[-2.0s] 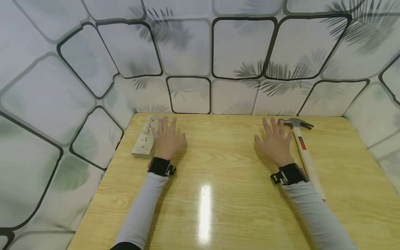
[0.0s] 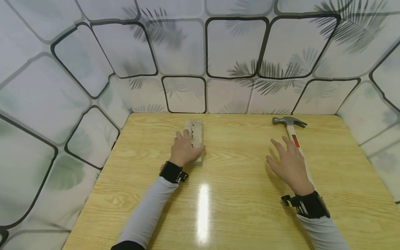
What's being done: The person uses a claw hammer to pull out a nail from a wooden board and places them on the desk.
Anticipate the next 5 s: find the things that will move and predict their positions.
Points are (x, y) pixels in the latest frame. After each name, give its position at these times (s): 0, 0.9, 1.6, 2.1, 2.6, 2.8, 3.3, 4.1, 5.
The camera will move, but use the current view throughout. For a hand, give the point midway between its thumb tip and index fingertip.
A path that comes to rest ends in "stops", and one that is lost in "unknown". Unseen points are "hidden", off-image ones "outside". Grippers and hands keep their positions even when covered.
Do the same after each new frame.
wooden board: (194, 141) (216, 141) (217, 142) (213, 142) stops
claw hammer with wooden handle: (299, 149) (299, 149) (300, 151) (305, 147) (310, 147) (312, 146) (299, 139) (246, 146) (224, 152)
left hand: (196, 138) (215, 135) (214, 130) (197, 125) (186, 125) (183, 125) (187, 125) (229, 143) (219, 153)
right hand: (269, 148) (297, 158) (301, 166) (312, 159) (313, 159) (316, 158) (307, 153) (256, 153) (232, 156)

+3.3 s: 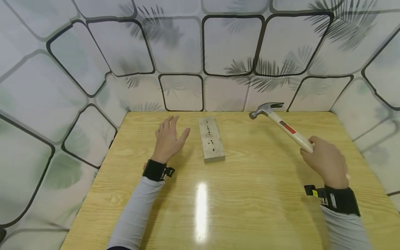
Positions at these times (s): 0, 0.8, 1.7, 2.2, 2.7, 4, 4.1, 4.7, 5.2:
claw hammer with wooden handle: (295, 135) (243, 142) (222, 148) (219, 148) (213, 140) (233, 139) (234, 138) (254, 133) (253, 131)
left hand: (184, 122) (227, 140) (217, 150) (212, 149) (206, 142) (224, 144) (226, 143) (193, 111) (201, 116)
right hand: (303, 148) (253, 149) (230, 153) (215, 164) (230, 157) (246, 133) (246, 131) (263, 122) (268, 116)

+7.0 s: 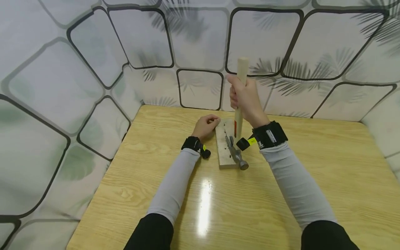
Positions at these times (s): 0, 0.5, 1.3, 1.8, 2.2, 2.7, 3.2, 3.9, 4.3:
claw hammer with wooden handle: (239, 111) (230, 107) (232, 107) (246, 119) (272, 135) (294, 157) (307, 162) (301, 164) (293, 164)
thin metal nail: hidden hidden hidden hidden hidden (237, 141) (256, 141) (235, 142) (232, 134)
left hand: (220, 119) (220, 119) (220, 119) (220, 119) (220, 119) (219, 117) (209, 118) (236, 145) (230, 133)
right hand: (233, 86) (220, 80) (225, 82) (247, 98) (282, 122) (309, 149) (324, 154) (317, 157) (307, 157)

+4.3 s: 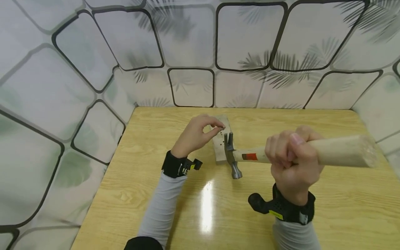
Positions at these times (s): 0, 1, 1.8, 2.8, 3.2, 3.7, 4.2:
claw hammer with wooden handle: (279, 154) (272, 150) (274, 148) (269, 143) (252, 122) (233, 103) (224, 100)
thin metal nail: (223, 129) hidden hidden (176, 150) stops
left hand: (222, 129) (178, 146) (189, 131) (212, 118) stops
right hand: (292, 147) (279, 140) (280, 136) (273, 129) (250, 100) (228, 81) (216, 77)

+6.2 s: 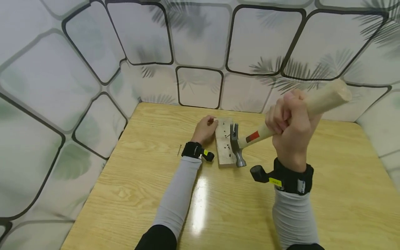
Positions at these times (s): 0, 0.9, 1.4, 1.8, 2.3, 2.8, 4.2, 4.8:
claw hammer with wooden handle: (277, 124) (314, 155) (316, 155) (317, 154) (314, 155) (306, 153) (316, 149) (292, 134)
thin metal nail: hidden (255, 144) (261, 140) (255, 116) (203, 143) hidden (206, 149) hidden
left hand: (217, 120) (243, 144) (244, 142) (231, 121) (193, 139) (183, 149) (220, 119) (221, 119)
right hand: (287, 106) (335, 144) (335, 143) (334, 142) (328, 142) (317, 140) (323, 134) (296, 116)

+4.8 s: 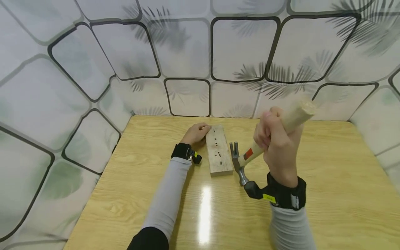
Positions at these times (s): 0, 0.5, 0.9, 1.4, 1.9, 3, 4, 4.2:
claw hammer with wooden handle: (264, 140) (233, 117) (220, 107) (214, 102) (214, 100) (265, 149) (277, 164) (279, 164)
left hand: (211, 126) (211, 126) (211, 126) (210, 127) (208, 128) (206, 125) (219, 155) (219, 155)
right hand: (267, 122) (226, 95) (212, 84) (204, 77) (207, 77) (276, 133) (297, 151) (300, 152)

